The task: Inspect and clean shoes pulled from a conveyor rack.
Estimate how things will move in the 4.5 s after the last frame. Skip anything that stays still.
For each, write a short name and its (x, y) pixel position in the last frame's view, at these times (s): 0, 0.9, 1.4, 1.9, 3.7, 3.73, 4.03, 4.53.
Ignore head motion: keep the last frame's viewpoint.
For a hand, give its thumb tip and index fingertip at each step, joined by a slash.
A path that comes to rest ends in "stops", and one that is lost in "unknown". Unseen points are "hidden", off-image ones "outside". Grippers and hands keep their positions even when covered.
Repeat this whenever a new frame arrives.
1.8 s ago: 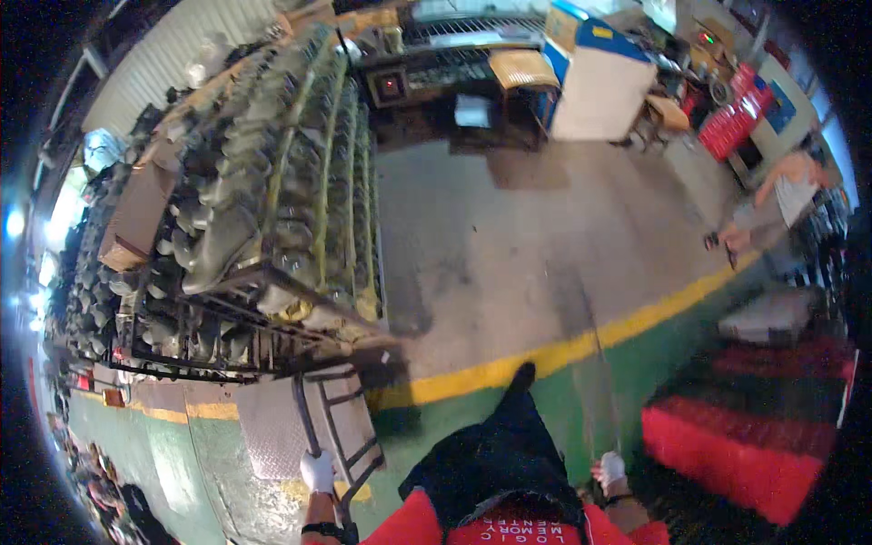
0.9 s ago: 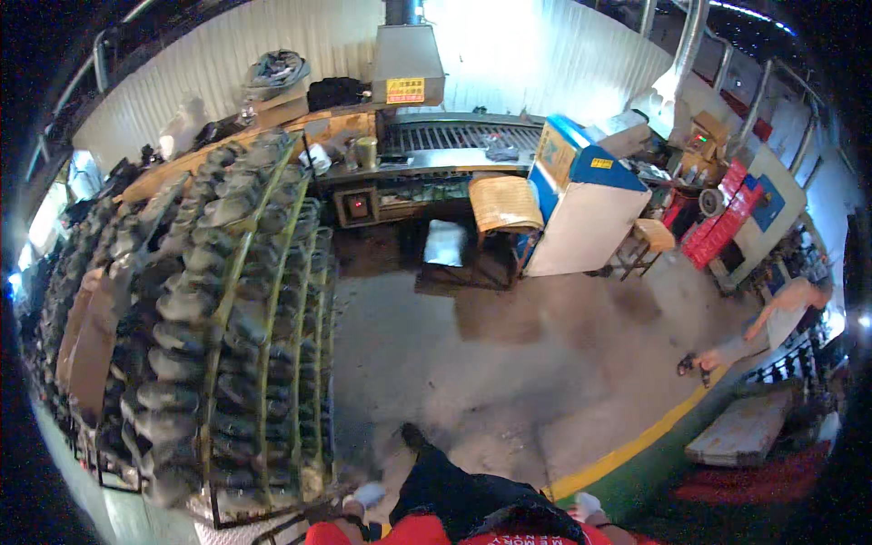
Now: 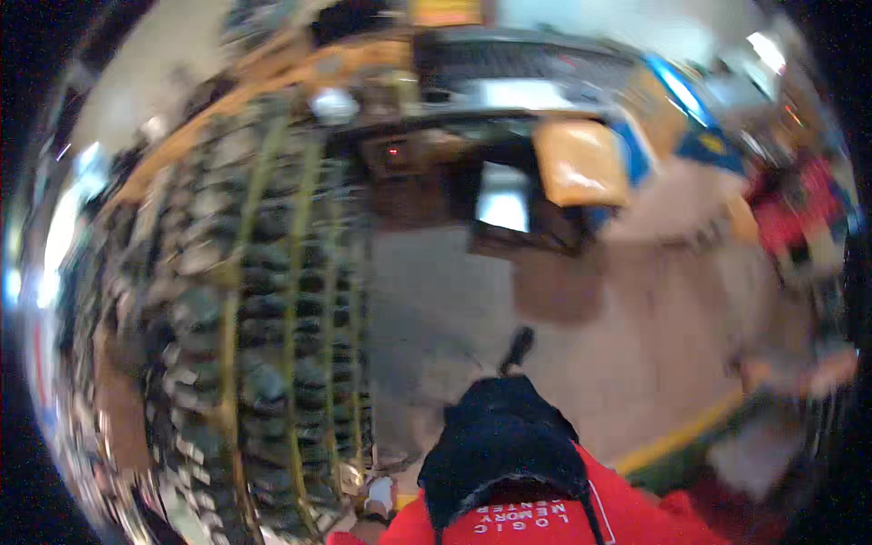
yellowish plastic drink cup with lid and green straw: (401, 89) (401, 89) (401, 89) (401, 89) (393, 89) (393, 89) (405, 82) (429, 29)
left hand: (398, 481)/(394, 483) (436, 394)/(434, 395) (414, 137)/(419, 139) (400, 299)/(404, 304) (490, 297)/(490, 300) (488, 297)/(488, 301) (467, 293)/(467, 296) (413, 258)/(416, 260)
right hand: (574, 462)/(578, 463) (582, 311)/(581, 314) (553, 189)/(561, 193) (558, 168)/(566, 164) (396, 108)/(397, 97) (397, 108)/(398, 97) (413, 105)/(413, 93) (440, 55)/(424, 62)

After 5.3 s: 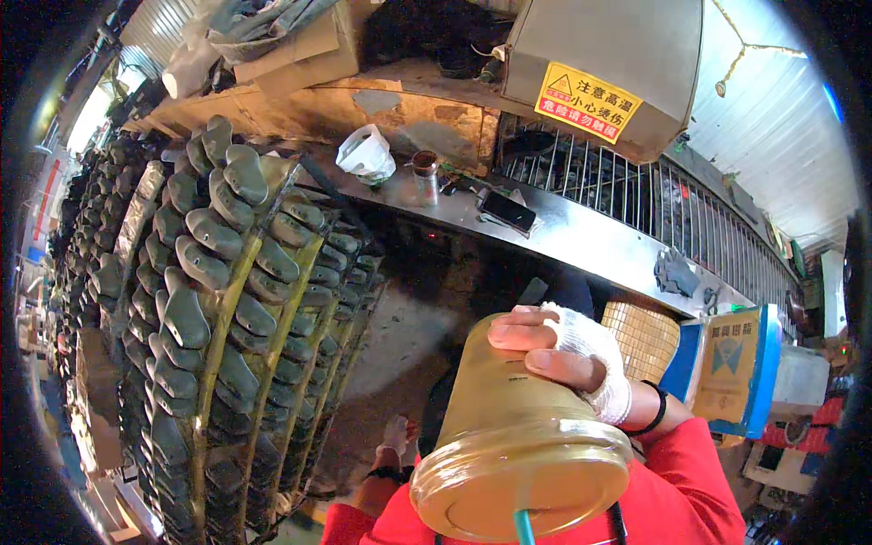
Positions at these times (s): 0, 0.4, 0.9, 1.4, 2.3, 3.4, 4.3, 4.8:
yellowish plastic drink cup with lid and green straw: (520, 436) (533, 437) (546, 424) (551, 398) (541, 305) (466, 180) stops
left hand: (404, 413)/(406, 414) (401, 402)/(403, 403) (399, 407)/(401, 408) (400, 403)/(403, 402) (407, 411)/(409, 411) (449, 482)/(451, 476) (386, 380)/(390, 380) (404, 407)/(406, 405)
right hand: (534, 386)/(493, 358) (525, 427)/(509, 359) (542, 399)/(507, 360) (548, 379)/(511, 345) (528, 344)/(527, 302) (466, 208)/(480, 183) (551, 343)/(553, 340) (560, 393)/(564, 391)

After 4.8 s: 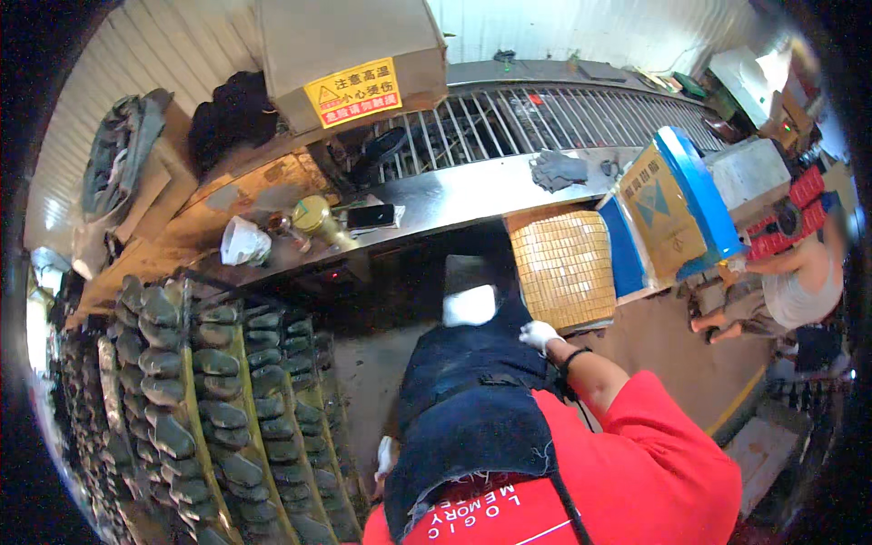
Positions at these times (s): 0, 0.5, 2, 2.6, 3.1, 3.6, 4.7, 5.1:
left hand: (395, 429)/(398, 427) (421, 432)/(424, 433) (408, 482)/(413, 485) (447, 461)/(452, 458) (504, 491)/(508, 489) (478, 480)/(482, 480) (425, 466)/(428, 464) (392, 499)/(423, 484)
right hand: (517, 338)/(522, 334) (586, 395)/(584, 395) (587, 434)/(590, 433) (595, 387)/(595, 385) (565, 339)/(565, 336) (567, 350)/(565, 348) (584, 394)/(586, 394) (594, 393)/(594, 386)

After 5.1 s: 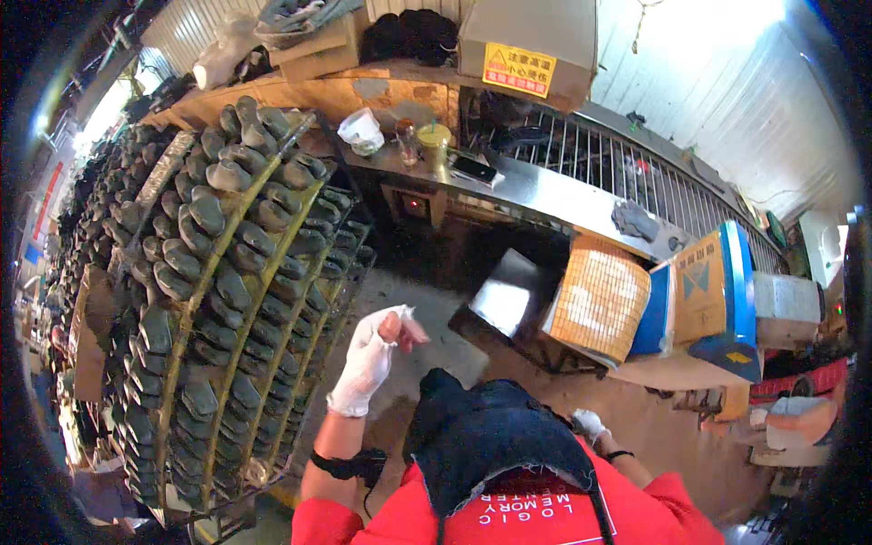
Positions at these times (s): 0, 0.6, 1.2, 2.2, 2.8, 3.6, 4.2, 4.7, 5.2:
left hand: (389, 327)/(414, 348) outside/(576, 532) (394, 435)/(389, 434) (388, 442)/(389, 444) (384, 404)/(388, 405) (392, 419)/(395, 424) (392, 423)/(397, 427) (391, 418)/(391, 416) (392, 413)/(393, 415)
right hand: (567, 426)/(570, 421) (565, 433)/(566, 432) (564, 415)/(567, 415) (564, 406)/(564, 408) (567, 426)/(565, 431) (561, 422)/(559, 430) (559, 404)/(559, 409) (560, 424)/(557, 432) (557, 422)/(554, 431)

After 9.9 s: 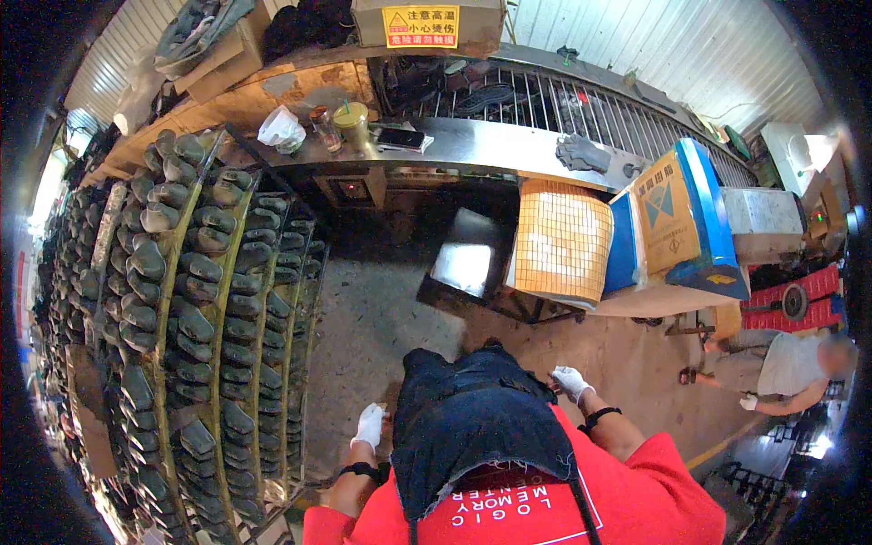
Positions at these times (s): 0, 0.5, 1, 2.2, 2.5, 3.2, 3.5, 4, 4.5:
left hand: (381, 406)/(382, 404) (383, 406)/(385, 409) (357, 409)/(362, 410) (400, 429)/(405, 427) (396, 419)/(401, 419) (400, 397)/(401, 396) (376, 355)/(388, 364) (480, 356)/(491, 359) (567, 326)/(576, 328)
right hand: (548, 370)/(548, 378) (545, 374)/(545, 381) (535, 379)/(535, 387) (566, 291)/(562, 258) (559, 295)/(559, 259) (536, 318)/(537, 328) (510, 273)/(511, 279) (584, 245)/(587, 262) (575, 180)/(584, 192)

